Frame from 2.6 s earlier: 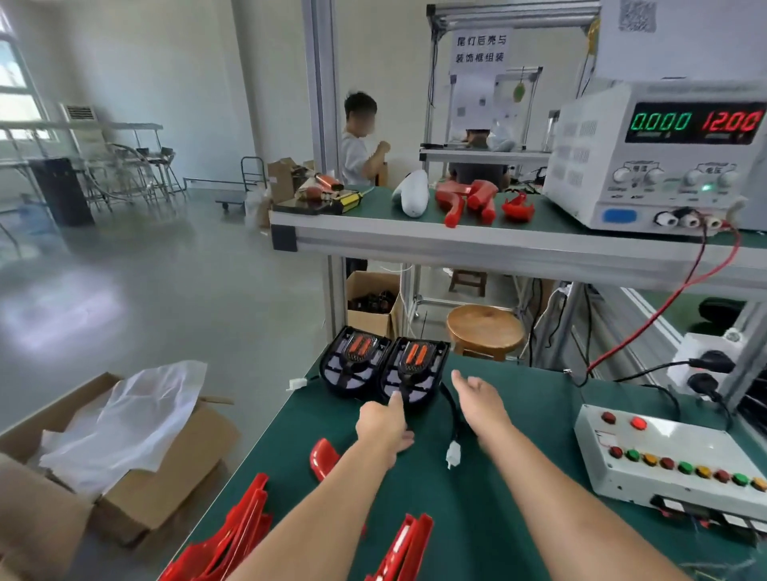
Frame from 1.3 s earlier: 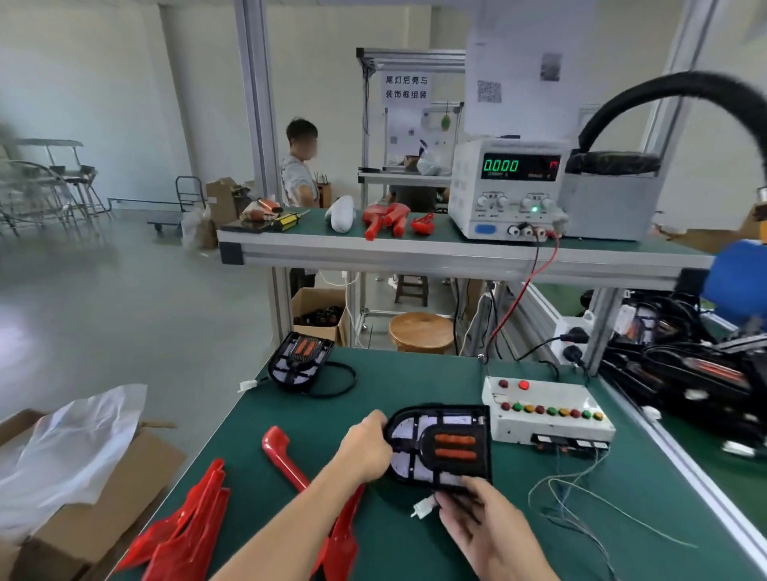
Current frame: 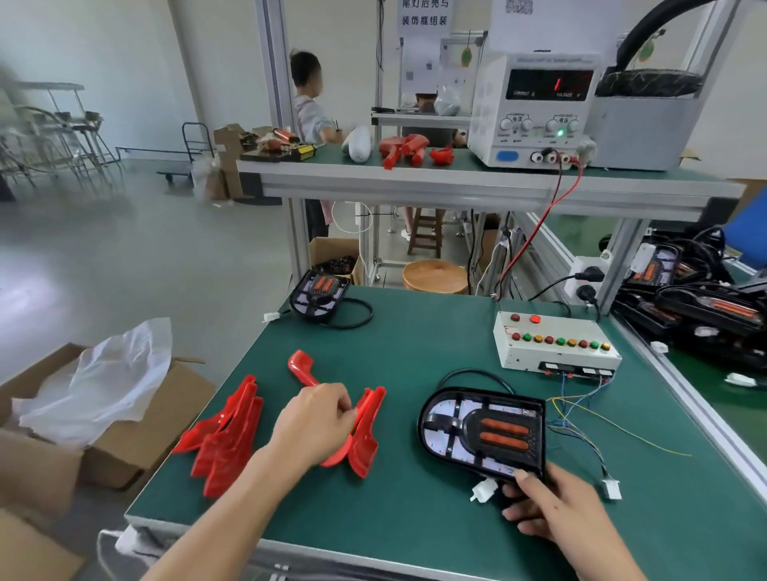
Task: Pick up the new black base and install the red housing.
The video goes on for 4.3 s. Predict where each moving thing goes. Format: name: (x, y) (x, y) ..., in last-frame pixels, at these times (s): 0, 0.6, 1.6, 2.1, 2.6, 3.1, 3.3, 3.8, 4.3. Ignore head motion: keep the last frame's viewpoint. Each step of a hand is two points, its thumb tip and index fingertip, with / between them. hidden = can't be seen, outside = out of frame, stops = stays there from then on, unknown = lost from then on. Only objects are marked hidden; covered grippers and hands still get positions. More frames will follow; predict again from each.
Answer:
black tail light base with cable: (483, 432) (482, 435) (483, 433) (491, 427) (496, 426) (493, 428) (492, 427) (491, 428) (483, 414)
curved red housing piece: (343, 446) (368, 452) (478, 436) (472, 445) (477, 442) (470, 447) (471, 447) (476, 451) (466, 441)
left hand: (351, 408)/(348, 415) (389, 395)/(376, 405) (418, 369)/(407, 401) (434, 404)/(424, 429) (434, 405)/(444, 418) (428, 410)/(443, 419) (461, 422)/(443, 416) (474, 431)/(446, 411) (463, 429)/(440, 405)
right hand: (516, 480)/(507, 474) (518, 480)/(508, 477) (522, 461)/(519, 445) (516, 478)/(512, 454) (524, 477)/(518, 458) (518, 486)/(515, 464) (517, 489)/(515, 462) (530, 478)/(532, 452) (539, 446)/(526, 434)

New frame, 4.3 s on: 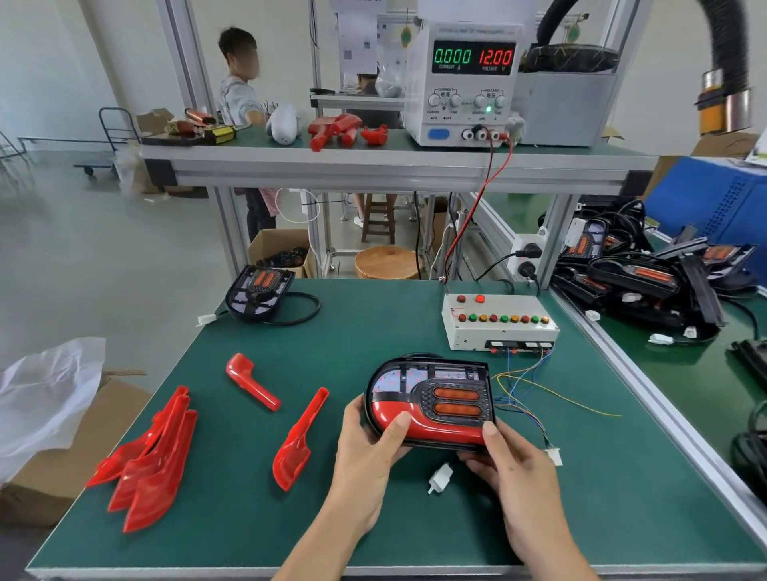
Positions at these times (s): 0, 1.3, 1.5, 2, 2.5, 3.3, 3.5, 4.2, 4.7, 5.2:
black tail light base with cable: (430, 400) (425, 402) (428, 400) (426, 401) (428, 400) (424, 401) (429, 398) (417, 409) (368, 433) (386, 436)
curved red housing piece: (419, 426) (415, 425) (417, 425) (416, 427) (417, 425) (411, 428) (416, 426) (393, 425) (339, 430) (360, 432)
left hand: (409, 419)/(388, 396) (398, 405)/(387, 402) (398, 409)/(393, 403) (393, 410)/(394, 396) (394, 408)/(398, 395) (373, 388)/(390, 382) (378, 392)/(394, 386) (360, 375)/(381, 377) (364, 357)/(360, 379) (362, 344)/(364, 391)
right hand: (485, 426)/(473, 415) (479, 427)/(466, 413) (477, 427)/(471, 409) (478, 430)/(469, 410) (478, 431)/(467, 414) (473, 437)/(472, 409) (479, 433)/(473, 409) (444, 460)/(471, 414) (466, 515)/(456, 498) (441, 451)/(428, 445)

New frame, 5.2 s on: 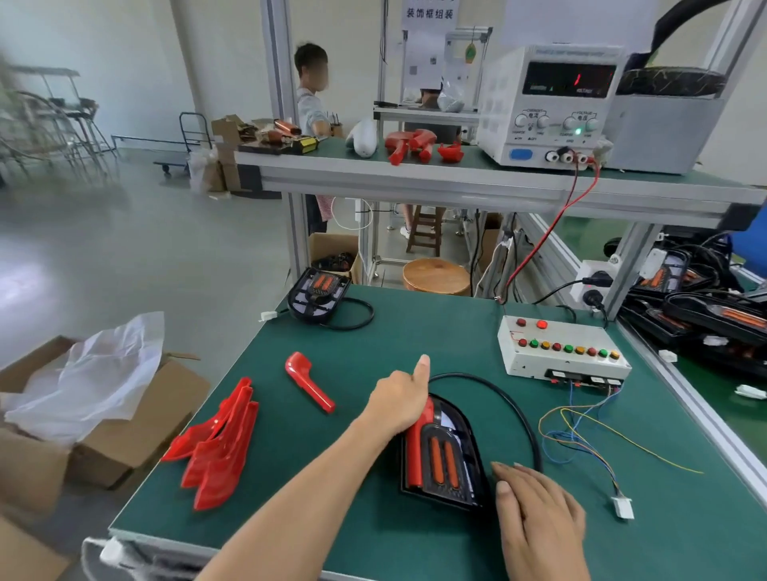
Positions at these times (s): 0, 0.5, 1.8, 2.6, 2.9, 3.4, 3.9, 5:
black tail light base with cable: (442, 456) (439, 453) (439, 453) (439, 453) (438, 453) (438, 451) (433, 458) (430, 466)
curved red housing piece: (415, 448) (411, 438) (411, 438) (411, 438) (409, 447) (412, 445) (404, 454) (402, 466)
curved red housing piece: (226, 459) (226, 459) (344, 360) (491, 419) (459, 427) (466, 420) (463, 426) (461, 438)
left hand: (422, 359)/(418, 406) (320, 362)/(319, 375) (343, 307)/(343, 336) (413, 362)/(421, 366) (449, 373)/(423, 392) (451, 366)/(426, 396) (451, 361)/(431, 391) (463, 393)/(434, 388)
right hand: (504, 482)/(487, 473) (512, 492)/(494, 474) (517, 457)/(503, 445) (495, 423)/(506, 464) (468, 446)/(497, 482) (473, 437)/(491, 474) (462, 453)/(472, 465) (452, 464)/(463, 438)

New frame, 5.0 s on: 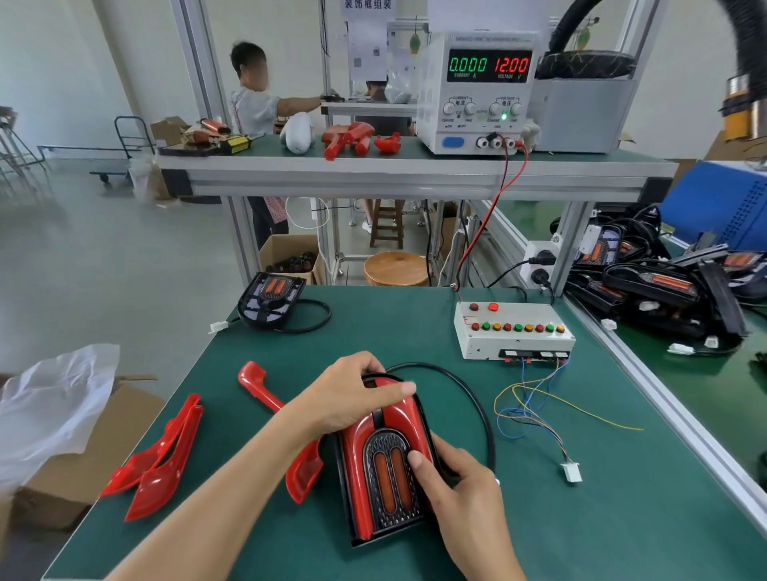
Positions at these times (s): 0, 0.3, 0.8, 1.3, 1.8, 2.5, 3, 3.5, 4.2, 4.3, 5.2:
black tail light base with cable: (385, 461) (392, 449) (414, 444) (416, 463) (413, 464) (414, 469) (418, 452) (405, 457) (392, 458) (395, 461) (425, 475)
curved red housing piece: (356, 465) (363, 456) (389, 462) (391, 484) (389, 485) (390, 488) (394, 472) (374, 470) (347, 459) (352, 462) (382, 472)
curved red housing piece: (412, 429) (416, 414) (435, 408) (432, 425) (430, 425) (430, 429) (432, 414) (426, 420) (419, 439) (422, 443) (449, 463)
left hand: (412, 384)/(386, 383) (402, 376)/(380, 370) (401, 376)/(383, 376) (403, 405)/(393, 413) (403, 396)/(388, 424) (385, 424)/(382, 423) (373, 406)/(381, 410) (358, 397)/(369, 403) (365, 382)/(380, 381) (369, 387)/(384, 385) (423, 407)/(415, 401)
right hand: (406, 456)/(415, 428) (433, 439)/(430, 417) (476, 422)/(463, 412) (477, 423)/(462, 409) (473, 422)/(458, 415) (475, 424)/(459, 415) (478, 417)/(461, 406) (459, 450)/(448, 426) (508, 512)/(503, 475) (491, 528)/(493, 473) (589, 451)/(569, 445)

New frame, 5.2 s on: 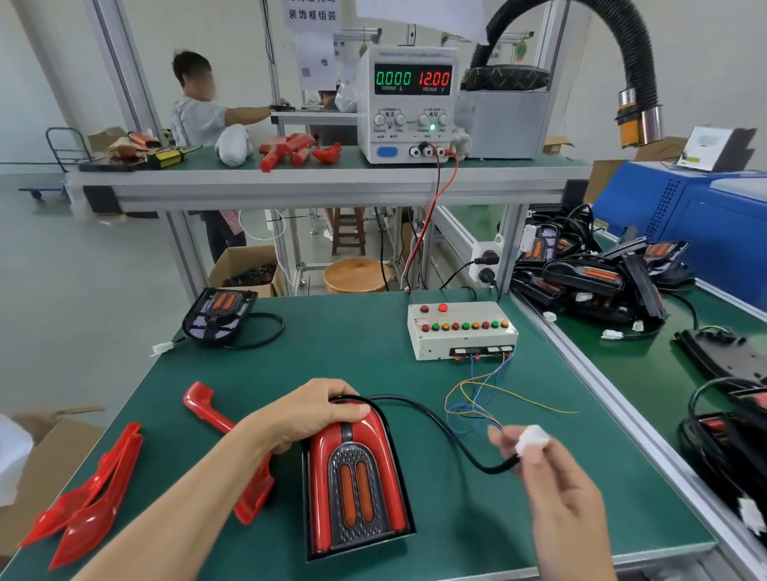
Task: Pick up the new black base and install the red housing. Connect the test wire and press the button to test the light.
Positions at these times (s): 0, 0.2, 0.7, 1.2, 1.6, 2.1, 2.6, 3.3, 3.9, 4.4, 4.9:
black tail light base with cable: (355, 479) (355, 476) (356, 470) (355, 469) (383, 457) stops
curved red housing piece: (320, 482) (322, 478) (332, 469) (339, 464) (370, 458) stops
curved red housing piece: (385, 465) (385, 462) (388, 458) (386, 458) (414, 458) stops
test wire with white connector: (515, 459) (515, 459) (515, 459) (515, 459) (515, 459) (520, 438) (525, 414) (508, 414) (510, 413) (505, 419) (511, 426)
left hand: (371, 412)/(365, 407) (362, 406)/(366, 401) (358, 403)/(362, 403) (340, 405)/(359, 408) (382, 381)/(365, 400) (515, 451)/(518, 449) (530, 423)/(523, 414) (508, 418)/(514, 413) (505, 417)/(513, 404) (502, 420)/(498, 413) (508, 427)/(494, 420)
right hand: (518, 439)/(502, 434) (574, 435)/(547, 424) (566, 437)/(554, 443) (569, 440)/(555, 442) (560, 439)/(545, 439) (562, 441)/(546, 438) (542, 429)/(526, 419) (525, 425)/(508, 419) (519, 419)/(515, 443) (513, 427)/(506, 448) (519, 436)/(506, 448)

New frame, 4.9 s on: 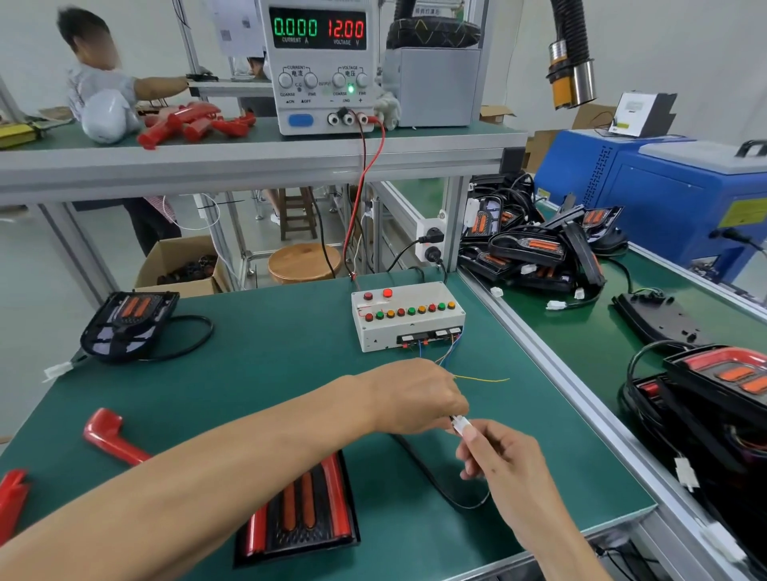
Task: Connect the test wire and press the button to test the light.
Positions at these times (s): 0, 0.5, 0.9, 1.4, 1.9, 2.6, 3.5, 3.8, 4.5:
black tail light base with cable: (297, 498) (297, 498) (297, 498) (280, 491) (326, 453) (382, 408) (393, 401) (395, 401) (401, 397)
curved red housing piece: (256, 529) (256, 529) (256, 529) (232, 495) (283, 450) (350, 385) (363, 378) (364, 379) (373, 375)
curved red housing piece: (336, 491) (336, 491) (336, 491) (320, 477) (361, 442) (419, 405) (427, 397) (430, 397) (437, 395)
test wire with white connector: (457, 420) (498, 417) (518, 433) stops
left hand: (454, 420)/(441, 414) (408, 391)/(418, 364) (269, 386)/(246, 413) (263, 416)/(273, 434) (303, 391)/(317, 409) (351, 337)/(366, 309) (351, 339)/(372, 308) (357, 338)/(371, 311) (363, 341)/(392, 306)
right hand: (467, 428)/(454, 443) (499, 415)/(493, 419) (405, 463)/(394, 461) (344, 478)/(337, 499) (371, 466)/(360, 462) (417, 459)/(413, 433) (424, 447)/(429, 416) stops

